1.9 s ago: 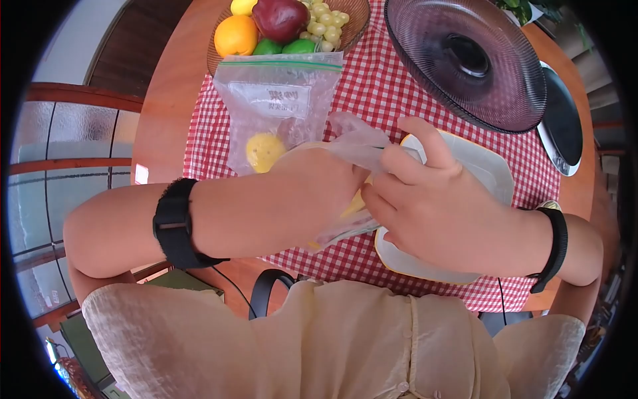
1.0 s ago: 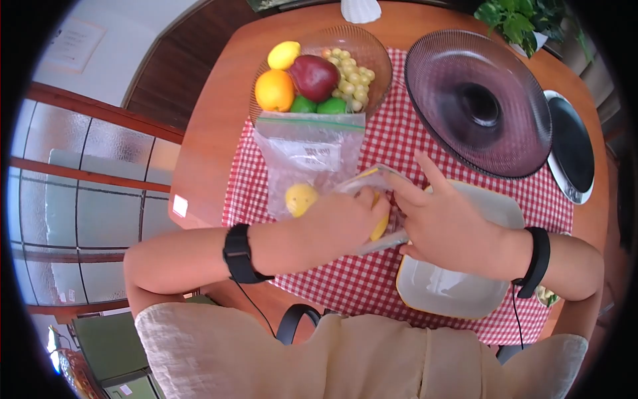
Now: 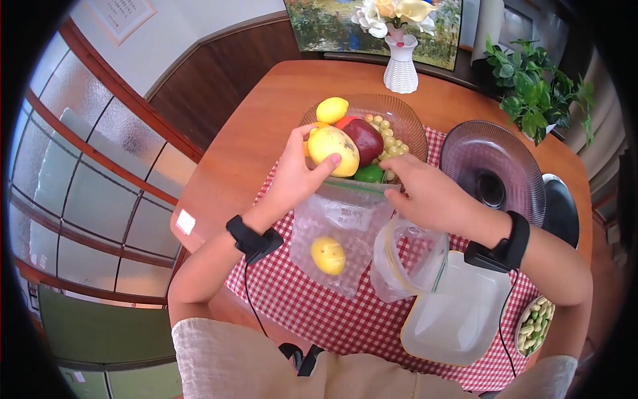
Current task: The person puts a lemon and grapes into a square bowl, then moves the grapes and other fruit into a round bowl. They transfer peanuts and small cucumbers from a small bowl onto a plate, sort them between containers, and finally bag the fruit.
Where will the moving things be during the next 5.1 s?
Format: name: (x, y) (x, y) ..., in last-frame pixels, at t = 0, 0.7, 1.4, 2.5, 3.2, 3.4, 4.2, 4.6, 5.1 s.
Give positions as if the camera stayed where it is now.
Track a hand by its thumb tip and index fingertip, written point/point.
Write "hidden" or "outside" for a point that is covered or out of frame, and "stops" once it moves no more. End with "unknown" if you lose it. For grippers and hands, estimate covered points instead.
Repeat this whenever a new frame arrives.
large yellow lemon: (333, 151) (339, 180) stops
clear zip bag with green seal: (409, 259) (399, 287) (423, 266) (455, 237) (435, 205) (433, 191) (429, 226) (454, 222) (458, 222)
left hand: (336, 156)/(316, 131) (338, 172)/(314, 167) (407, 241)/(400, 219) (430, 196)/(441, 161) (350, 167)/(361, 172) (365, 198)/(378, 190) (373, 220)/(378, 219) (371, 229)/(372, 220) (392, 260)/(383, 234)
right hand: (391, 193)/(389, 170) (379, 252)/(368, 241) (434, 219)/(429, 209) (461, 219)/(465, 197) (495, 149)/(488, 164) (499, 146)/(488, 162) (475, 276)/(477, 287) (500, 277)/(499, 283) (515, 263)/(503, 269)

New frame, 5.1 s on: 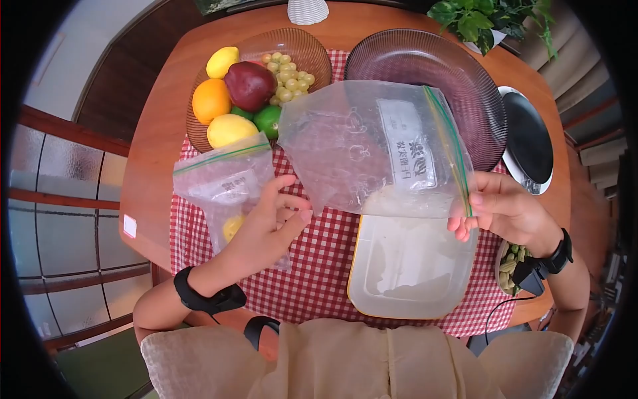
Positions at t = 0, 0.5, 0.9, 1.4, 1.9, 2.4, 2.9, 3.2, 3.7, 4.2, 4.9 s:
clear zip bag with green seal: (377, 150) (376, 159) (380, 164) (378, 175) (394, 180) (388, 204) (385, 210) (389, 217) (388, 216) (353, 198) (354, 172)
clear zip bag with green seal: (229, 195) (229, 195) (229, 195) (229, 195) (229, 195) (229, 195) (229, 195) (229, 195) (229, 195) (229, 195) (224, 212)
left hand: (305, 213)/(294, 182) (304, 202)/(308, 200) (292, 206)/(290, 206) (301, 210)/(294, 182) (314, 163)/(319, 137) (408, 139)/(403, 137) (407, 164)/(404, 158) (404, 169)/(402, 165) (395, 165)/(393, 159) (361, 139)/(358, 131) (225, 145)/(227, 131)
right hand: (473, 196)/(458, 204) (473, 212)/(455, 216) (461, 231)/(457, 233) (459, 218)/(450, 213) (457, 205)/(458, 207) (439, 185)/(445, 178) (423, 175)/(430, 173) (417, 176)/(430, 174) (434, 197)/(443, 199) (439, 206)/(448, 203) (448, 189)/(444, 186)

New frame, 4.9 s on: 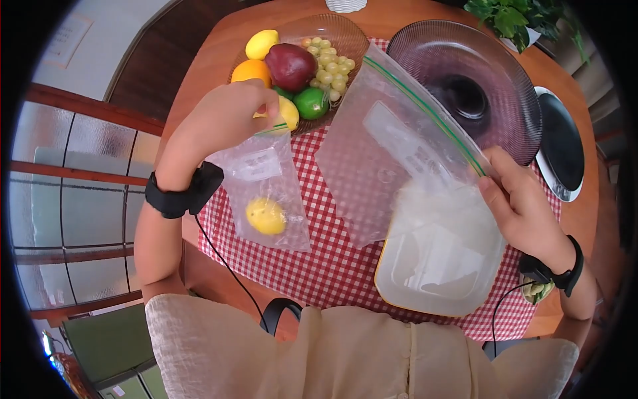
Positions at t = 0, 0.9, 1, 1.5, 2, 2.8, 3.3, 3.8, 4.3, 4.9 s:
small yellow lemon: (265, 215) (349, 220) (350, 216) (351, 212) (357, 206) (363, 208) (362, 207) hidden hidden (376, 198)
clear zip bag with green seal: (394, 155) (419, 220) (420, 215) (413, 200) (417, 195) (423, 209) (418, 208) (407, 174) (402, 177) (432, 162)
clear zip bag with green seal: (259, 187) (370, 174) (371, 176) (382, 188) (386, 189) (392, 199) (396, 198) (393, 178) (388, 212) (394, 223)
left hand: (264, 121)/(267, 108) (439, 185)/(461, 170) (440, 176)/(460, 158) (398, 140)/(418, 123) (409, 141)/(406, 128) (404, 171)/(424, 157) (397, 161)/(431, 156) (420, 205)/(420, 209) (411, 244)/(414, 251) (354, 282)/(357, 278)
right hand: (484, 179)/(480, 176) (473, 193)/(440, 178) (468, 199)/(432, 174) (456, 170)/(454, 164) (469, 166)/(474, 166) (447, 177)/(439, 161) (450, 161)/(427, 173) (447, 210)/(430, 222) (459, 235)/(457, 237) (495, 221)/(499, 229)

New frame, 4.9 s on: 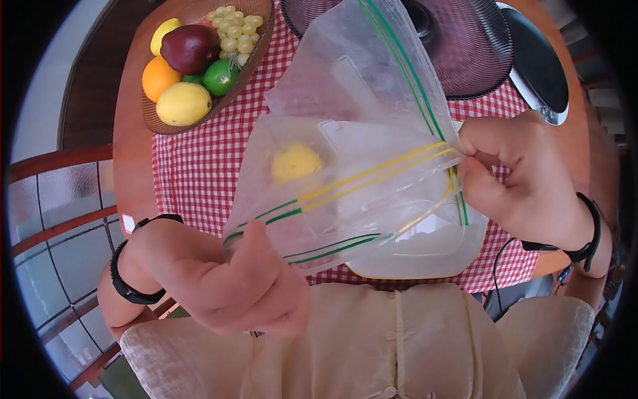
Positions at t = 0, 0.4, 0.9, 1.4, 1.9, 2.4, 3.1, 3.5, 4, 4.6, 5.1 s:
small yellow lemon: (297, 167) (292, 163) (289, 164) (287, 166) (285, 167) (182, 185) (167, 37) (161, 37) (156, 42) stops
clear zip bag with green seal: (359, 100) (325, 83) (258, 109) (271, 92) (265, 89) (282, 104) (276, 104) (271, 105) (269, 136) (262, 175) (264, 113)
clear zip bag with green seal: (334, 190) (273, 157) (188, 172) (200, 187) (234, 185) (255, 162) (256, 171) (246, 172) (246, 96) (242, 161) (280, 132)
left hand: (285, 283)/(280, 282) (291, 252)/(304, 237) (316, 253)/(319, 222) (260, 266)/(268, 244) (258, 213)/(277, 194) (137, 241)/(164, 168) (146, 39)/(136, 54) (122, 44)/(130, 39) (150, 97)/(161, 59) (237, 139)/(205, 65) (207, 135)/(180, 84)
right hand: (472, 164)/(479, 176) (422, 167)/(425, 180) (291, 249)/(294, 245) (282, 201)/(280, 179) (327, 171)/(313, 139) (343, 150)/(330, 139) (337, 155)/(313, 134) (335, 148)/(321, 132) (304, 156)/(286, 151) (268, 118)/(310, 146) (350, 72)/(334, 96)

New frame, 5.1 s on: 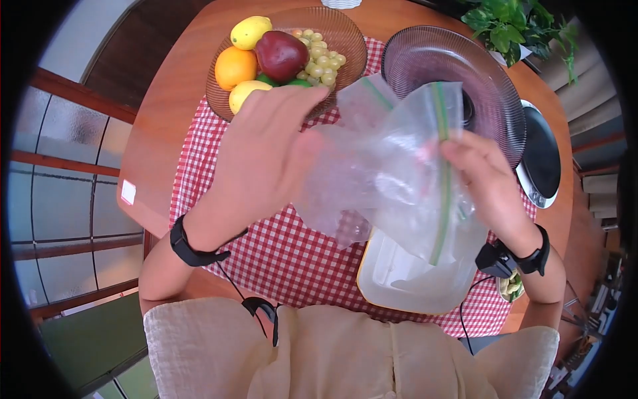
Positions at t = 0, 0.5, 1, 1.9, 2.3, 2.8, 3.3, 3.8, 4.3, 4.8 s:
clear zip bag with green seal: (371, 150) (385, 147) (408, 163) (421, 163) (426, 159) (413, 166) (406, 174) (393, 180) (385, 184) (373, 186)
clear zip bag with green seal: (389, 170) (386, 172) (404, 153) (412, 154) (421, 144) (403, 172) (404, 184) (390, 194) (379, 197) (363, 188)
left hand: (328, 147)/(320, 95) (279, 117)/(300, 132) (324, 185)/(342, 190) (308, 191)/(315, 193) (302, 168)/(317, 170) (296, 121)/(309, 126) (361, 144)/(367, 85) (431, 154)/(427, 144) (411, 157)/(407, 143) (408, 156)/(407, 149)
right hand: (443, 150)/(421, 158) (464, 155)/(441, 163) (495, 134)/(467, 145) (500, 136)/(477, 143) (507, 136)/(485, 141) (489, 158)/(470, 167) (468, 183)/(450, 191) (440, 181)/(453, 179) (431, 182)/(439, 175) (426, 190)/(434, 187)

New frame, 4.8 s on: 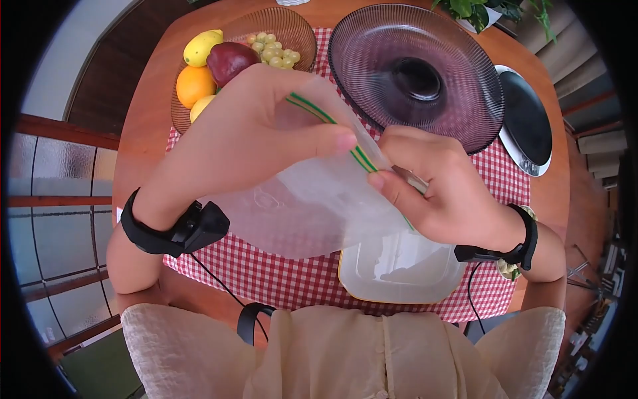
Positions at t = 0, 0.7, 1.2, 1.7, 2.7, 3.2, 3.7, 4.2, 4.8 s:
clear zip bag with green seal: (319, 185) (314, 222) (326, 224) (335, 184) (330, 201) (329, 204) (325, 196) (318, 193) (317, 182)
clear zip bag with green seal: (304, 190) (304, 212) stops
left hand: (344, 149)/(343, 141) (316, 169)/(340, 148) (346, 178)/(352, 168) (346, 185)/(344, 177) (359, 187)/(360, 174) (344, 185)/(346, 170) (331, 172)/(331, 158) (316, 170)/(308, 155) (298, 166)/(297, 163)
right hand: (379, 180)/(388, 175) (379, 202)/(387, 199) (396, 198)/(399, 196) (401, 209)/(404, 202) (394, 193)/(399, 186) (386, 190)/(390, 183) (381, 184)/(383, 175) stops

